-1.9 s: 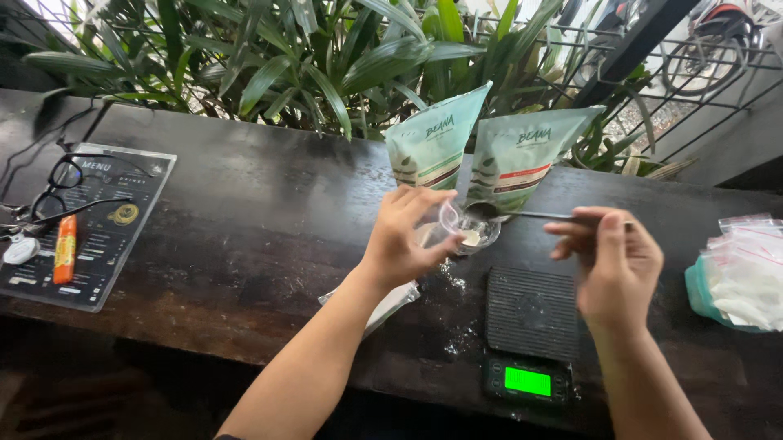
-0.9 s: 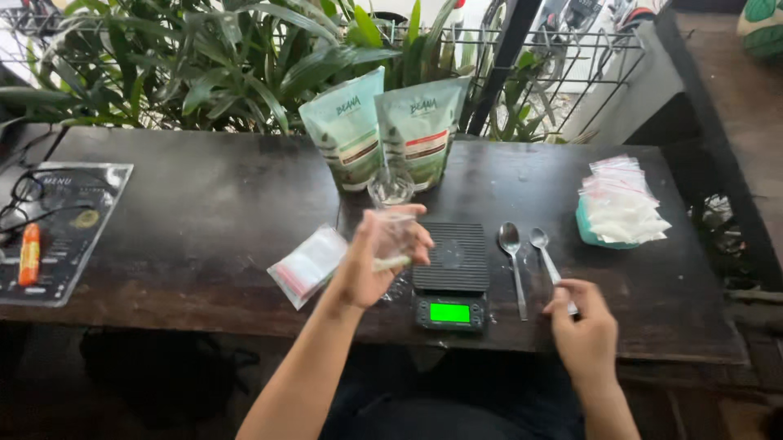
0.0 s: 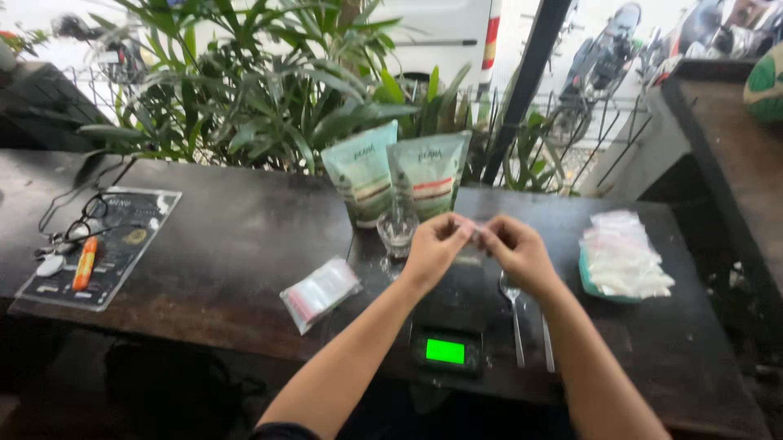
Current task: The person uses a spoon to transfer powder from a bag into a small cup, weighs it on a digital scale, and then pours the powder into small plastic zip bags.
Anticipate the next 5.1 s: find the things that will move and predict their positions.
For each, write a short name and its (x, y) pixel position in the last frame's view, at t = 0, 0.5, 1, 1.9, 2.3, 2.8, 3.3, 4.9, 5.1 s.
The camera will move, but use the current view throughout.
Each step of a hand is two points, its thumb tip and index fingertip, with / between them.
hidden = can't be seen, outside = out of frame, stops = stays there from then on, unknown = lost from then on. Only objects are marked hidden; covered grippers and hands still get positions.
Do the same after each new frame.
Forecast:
small zip bag with powder: (472, 244) (478, 258) (473, 270) (474, 269) (461, 287) (463, 279) (468, 281) (537, 272) (615, 282)
left hand: (474, 224)/(473, 228) (473, 244)/(474, 250) (474, 253)/(472, 253) (463, 255)/(459, 259) (443, 260)/(444, 249) (329, 256)/(330, 243) (117, 321)/(134, 304) (302, 308)/(307, 300) (327, 308)/(314, 288)
right hand: (480, 231)/(480, 238) (488, 250)/(489, 257) (477, 257)/(476, 256) (488, 262)/(492, 264) (470, 274)/(469, 270) (476, 254)/(479, 248) (503, 232)/(507, 238) (565, 270)/(562, 272) (642, 264)/(638, 262)

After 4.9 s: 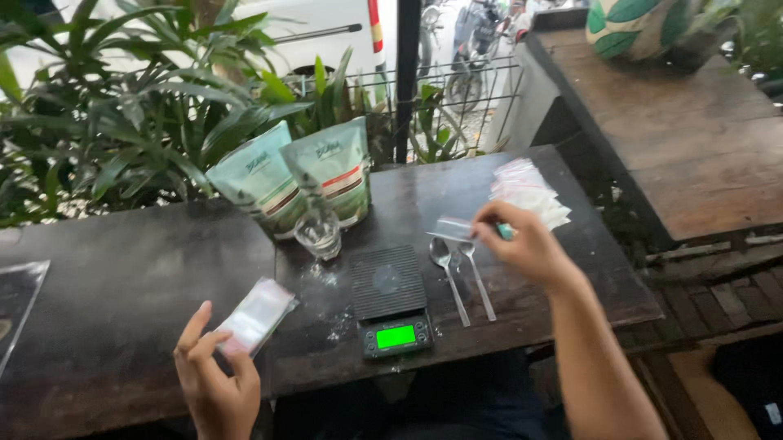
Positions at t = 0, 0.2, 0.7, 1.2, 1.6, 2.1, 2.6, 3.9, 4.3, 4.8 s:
small zip bag with powder: (453, 236) (520, 225) (530, 207) (529, 208) hidden hidden hidden hidden hidden hidden
pack of empty zip bags: (254, 318) (261, 316) (264, 309) (267, 306) (269, 305) (306, 321) (308, 326) (312, 330) (313, 329) (303, 328)
left hand: (219, 348)/(223, 338) (257, 336)/(235, 320) (287, 322)/(233, 294) (284, 317)/(243, 288) (290, 318)/(250, 288) (322, 334)/(281, 312) (326, 333)/(286, 315) (323, 334)/(297, 316) (324, 340)/(313, 313) (319, 334)/(306, 314)
right hand: (475, 228)/(473, 230) (537, 203)/(534, 202) (545, 167)/(541, 170) (552, 178)/(553, 173) (539, 203)/(536, 199) (321, 305)/(321, 294) (325, 318)/(318, 312) (326, 330)/(320, 325) (326, 327)/(322, 322) (344, 301)/(345, 297)

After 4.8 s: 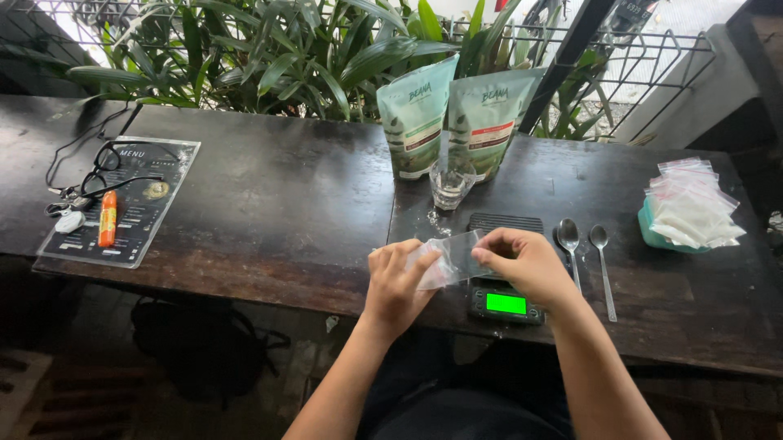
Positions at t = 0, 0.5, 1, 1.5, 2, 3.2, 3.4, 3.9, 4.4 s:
pack of empty zip bags: (426, 266) (365, 239) (347, 256) stops
small clear zip bag: (453, 259) (507, 230) (537, 163) (543, 180) (547, 181) (526, 186) (533, 185) (527, 192) (540, 196)
left hand: (436, 277)/(437, 253) (400, 243)/(370, 211) (553, 183)/(550, 178) (541, 194)/(545, 191) (541, 193)/(540, 201) (542, 194)/(541, 210) (543, 198)/(538, 214) (540, 203)/(530, 219) (566, 215)/(547, 176)
right hand: (475, 253)/(475, 249) (524, 226)/(526, 225) (544, 190)/(541, 187) (536, 200)/(540, 206) (537, 204)/(540, 205) (542, 198)/(539, 205) (540, 197)/(540, 210) (538, 199)/(542, 215) (555, 193)/(557, 209)

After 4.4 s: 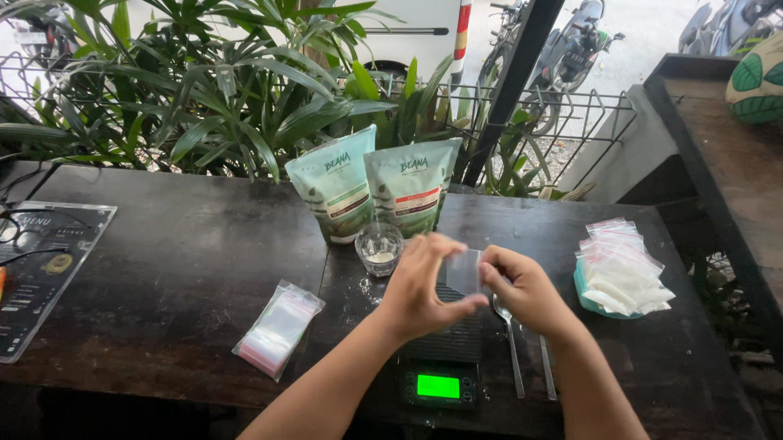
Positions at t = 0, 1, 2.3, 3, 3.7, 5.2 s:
small metal spoon: (546, 361) (546, 361) (540, 337) (535, 300) (384, 235) (407, 225)
small clear zip bag: (461, 273) (464, 281) (470, 294) (320, 276) (327, 264) (338, 261)
left hand: (484, 298)/(463, 255) (481, 305)/(482, 258) (489, 313)/(482, 273) (346, 283)/(325, 253) (356, 277)/(331, 245) (363, 273)/(339, 244)
right hand: (480, 266)/(483, 283) (474, 283)/(471, 261) (545, 340)/(545, 348) (554, 300)/(549, 292) (408, 233)/(400, 242) (456, 213)/(444, 219)

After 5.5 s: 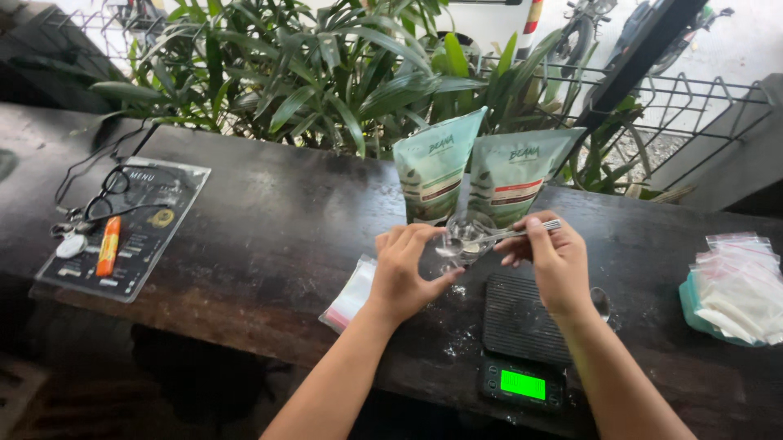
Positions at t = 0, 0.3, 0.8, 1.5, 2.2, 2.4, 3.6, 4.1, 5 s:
small metal spoon: (504, 235) (479, 244) (500, 229) (498, 240) (508, 231) (515, 229) (514, 231) (517, 227) (523, 219)
right hand: (536, 218)/(519, 227) (501, 233)/(486, 240) (549, 218)/(520, 224) (510, 232)/(500, 239) (545, 217)/(523, 228) (561, 214)/(538, 222) (555, 211)/(536, 222) (562, 210)/(541, 220) (572, 207)/(540, 216)

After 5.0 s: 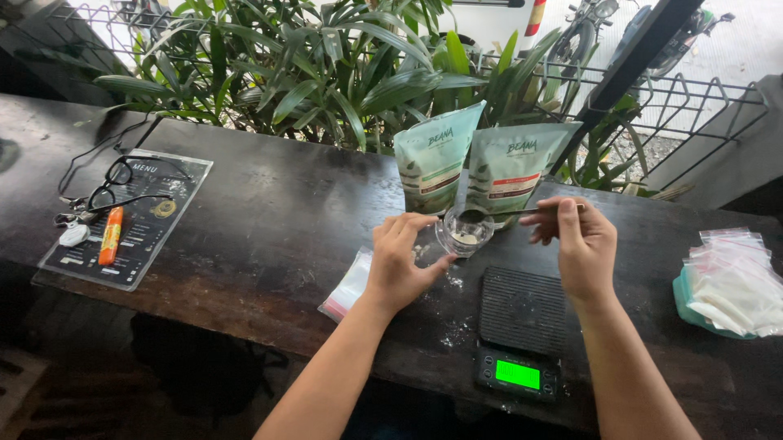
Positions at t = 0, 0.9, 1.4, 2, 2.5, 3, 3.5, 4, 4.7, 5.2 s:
small metal spoon: (520, 211) (503, 224) (512, 218) (486, 232) (491, 227) (496, 229) (498, 228) (510, 222) (480, 234) (505, 219)
right hand: (568, 200)/(537, 208) (539, 207)/(515, 219) (555, 205)/(532, 211) (521, 217)/(499, 224) (534, 214)/(507, 222) (519, 221)/(503, 231) (530, 214)/(507, 227) (552, 208)/(529, 215) (521, 217)/(498, 225) (554, 208)/(524, 214)

